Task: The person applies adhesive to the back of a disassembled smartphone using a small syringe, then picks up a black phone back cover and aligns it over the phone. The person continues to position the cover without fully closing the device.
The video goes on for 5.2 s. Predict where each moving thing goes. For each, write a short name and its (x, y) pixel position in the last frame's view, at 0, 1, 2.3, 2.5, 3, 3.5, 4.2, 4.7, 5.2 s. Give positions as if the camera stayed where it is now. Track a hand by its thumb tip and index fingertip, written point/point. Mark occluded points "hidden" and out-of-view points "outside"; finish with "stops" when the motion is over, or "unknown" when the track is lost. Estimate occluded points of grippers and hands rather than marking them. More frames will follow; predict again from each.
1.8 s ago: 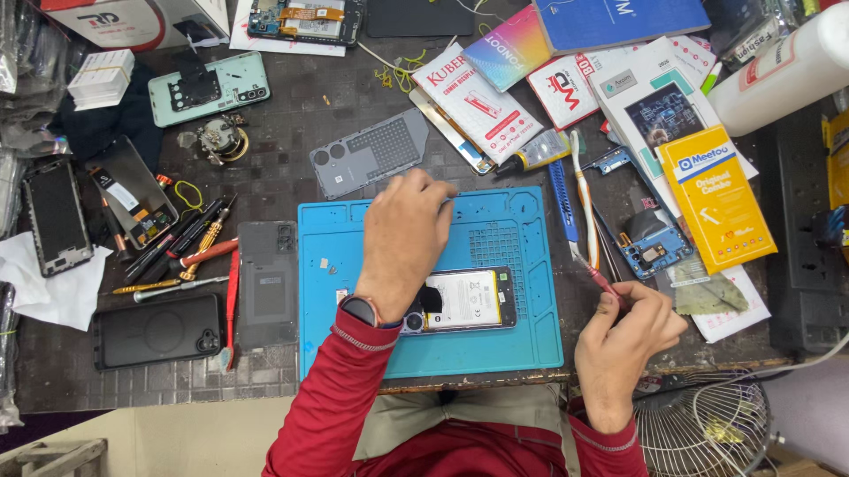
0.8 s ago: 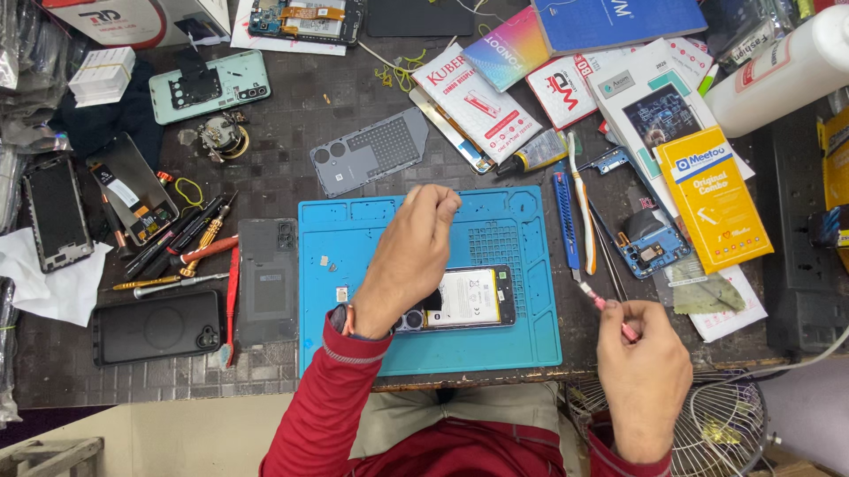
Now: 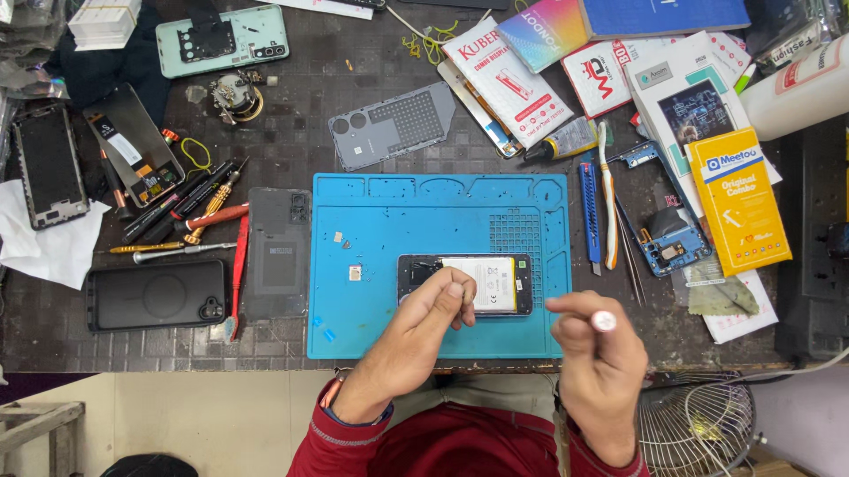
pink precision screwdriver: (601, 322) (525, 303) (533, 305) (584, 302) (468, 441) (506, 419) (519, 410) (525, 380) (511, 351)
left hand: (456, 282)/(470, 308) (468, 299)/(474, 294) (488, 314)/(482, 302) (480, 306)/(472, 295) (522, 283)/(501, 279) (551, 292)/(518, 276) (448, 267)/(432, 283) (434, 363)/(399, 325) (493, 336)/(501, 334)
right hand: (551, 314)/(552, 296) (490, 307)/(494, 295) (509, 311)/(519, 299) (557, 309)/(562, 304) (463, 420)/(464, 423) (493, 418)/(482, 419) (507, 414)/(502, 413) (513, 384)/(510, 390) (501, 338)/(513, 333)

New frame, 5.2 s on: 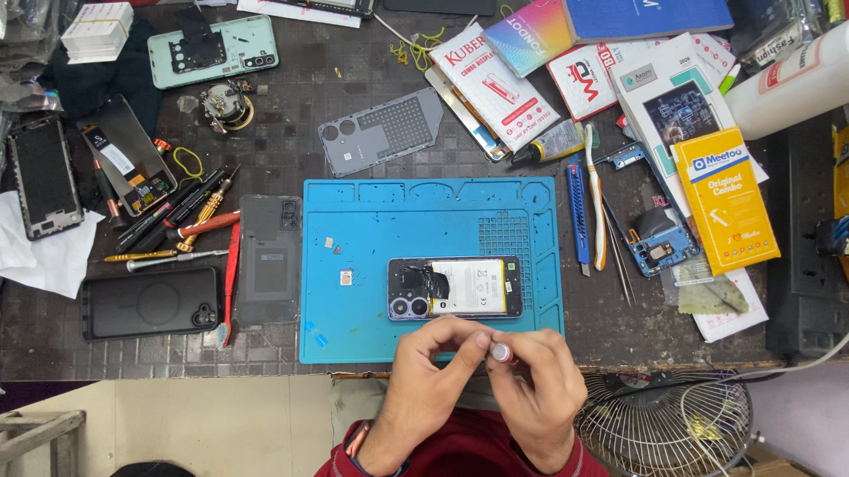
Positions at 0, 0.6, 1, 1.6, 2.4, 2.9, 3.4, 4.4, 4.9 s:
pink precision screwdriver: (501, 354) (517, 347) (556, 349) (543, 327) (544, 338) (581, 310) (562, 296) (543, 294) (546, 285)
left hand: (484, 339)/(492, 337) (443, 316)/(456, 330) (436, 301)/(453, 319) (445, 309)/(461, 341) (447, 312)/(476, 338) (426, 317)/(457, 301) (422, 310)/(442, 302) (413, 308)/(437, 295) (407, 306)/(433, 292)
right hand: (492, 341)/(503, 336) (500, 349)/(498, 324) (531, 340)/(537, 320) (500, 330)/(609, 300) (502, 335)/(610, 312) (546, 304)/(643, 297) (533, 298)/(597, 282) (535, 299)/(574, 284) (544, 290)/(581, 277)

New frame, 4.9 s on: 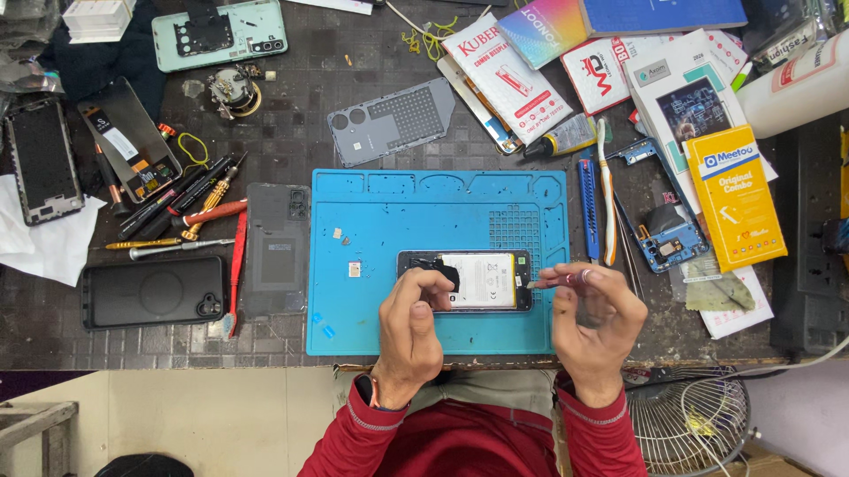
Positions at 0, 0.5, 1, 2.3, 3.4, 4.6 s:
pink precision screwdriver: (558, 281) (563, 282) (555, 287) (545, 291) (561, 281) (589, 275)
left hand: (421, 299)/(444, 285) (409, 310)/(436, 300) (404, 310)/(432, 301) (396, 310)/(428, 302) (388, 315)/(423, 306) (345, 328)/(371, 303)
right hand: (556, 286)/(596, 274) (564, 289)/(604, 276) (554, 289)/(589, 279) (551, 295)/(570, 283) (546, 292)/(601, 264) (561, 284)/(642, 253)

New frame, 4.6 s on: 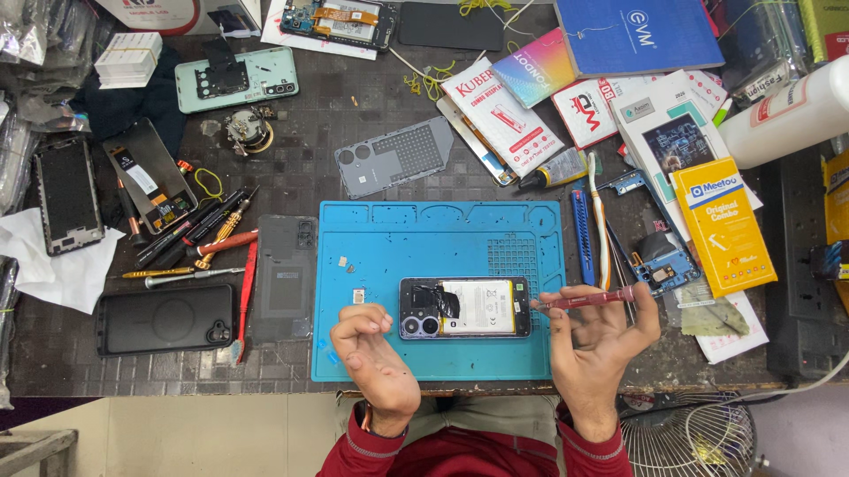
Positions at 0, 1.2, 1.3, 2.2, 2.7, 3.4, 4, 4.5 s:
pink precision screwdriver: (584, 299) (565, 285) (563, 287) (433, 321) (434, 382) (515, 312) (517, 290) (544, 300)
opened smartphone with white battery: (464, 307) (464, 307) (464, 307) (464, 307) (464, 307) (464, 307) (468, 311) (487, 302)
left hand: (349, 351)/(374, 327) (345, 354)/(369, 330) (345, 354)/(369, 330) (348, 350)/(373, 328) (351, 348)/(374, 328) (352, 352)/(374, 332) (354, 351)/(374, 331) (341, 362)/(362, 339)
right hand: (558, 308)/(633, 278) (539, 298)/(612, 265) (537, 302)/(609, 266) (432, 332)/(435, 313) (428, 397)/(433, 372) (493, 357)/(518, 295) (496, 346)/(517, 279) (504, 344)/(545, 295)

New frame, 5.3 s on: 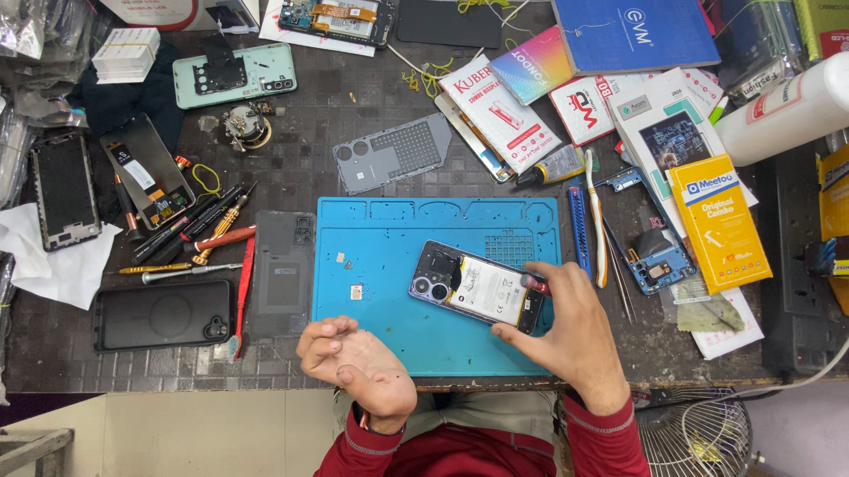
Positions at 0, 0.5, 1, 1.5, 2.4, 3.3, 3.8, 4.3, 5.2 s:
pink precision screwdriver: (535, 282) (630, 274) (623, 269) (625, 270) (626, 265) (627, 264) (625, 265) (627, 264) (624, 283)
dark grey perforated phone back cover: (393, 154) (393, 154) (393, 154) (393, 154) (379, 135) (388, 132) (389, 131) (380, 87) (518, 302)
left hand: (341, 365)/(338, 343) (370, 340)/(347, 335) (369, 228)/(333, 200) (374, 174)/(340, 142) (385, 175)/(345, 140) (354, 107)/(353, 110) (357, 108)/(348, 100) (349, 81)/(336, 79) (475, 321)/(466, 307)
right hand: (502, 326)/(535, 268) (626, 293)/(640, 274) (613, 285)/(622, 283) (612, 288)/(624, 285) (616, 288)/(637, 279) (618, 286)/(635, 280) (618, 285)/(637, 279) (630, 286)/(648, 286) (518, 342)/(519, 322)

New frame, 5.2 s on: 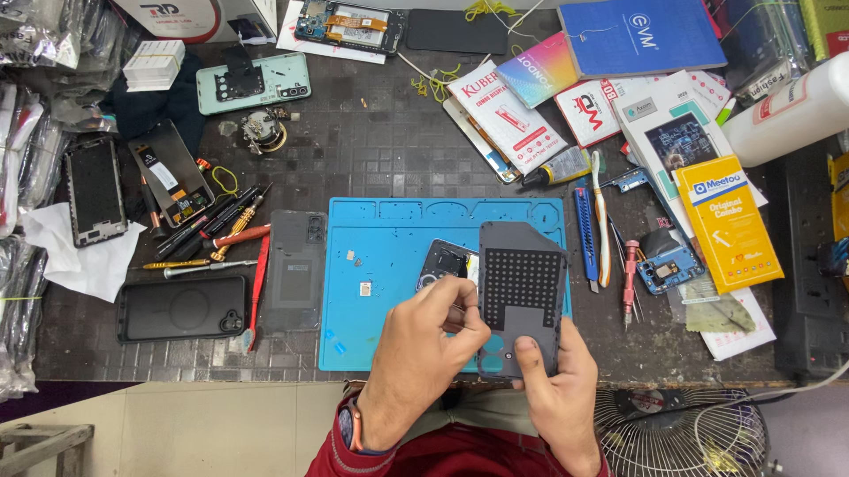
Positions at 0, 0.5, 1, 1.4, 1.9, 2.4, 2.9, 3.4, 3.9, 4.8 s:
dark grey perforated phone back cover: (521, 298) (564, 313) (568, 317) (571, 344) (540, 346) (525, 321) (572, 311) (553, 319) (546, 335) (547, 325)
left hand: (479, 315)/(471, 302) (356, 281)/(363, 277) (393, 406)/(398, 413) (510, 386)/(502, 362) (501, 364)/(493, 354) (482, 347)/(474, 341) (391, 309)/(396, 311) (481, 342)/(474, 340) (496, 357)/(489, 350) (457, 338)/(450, 345)
right hand: (523, 339)/(524, 320) (563, 350)/(565, 334) (565, 359)/(566, 338) (562, 382)/(578, 368) (539, 378)/(561, 368) (517, 358)/(537, 358) (565, 350)/(571, 326) (545, 359)/(556, 336) (534, 371)/(554, 374) (544, 367)/(550, 340)

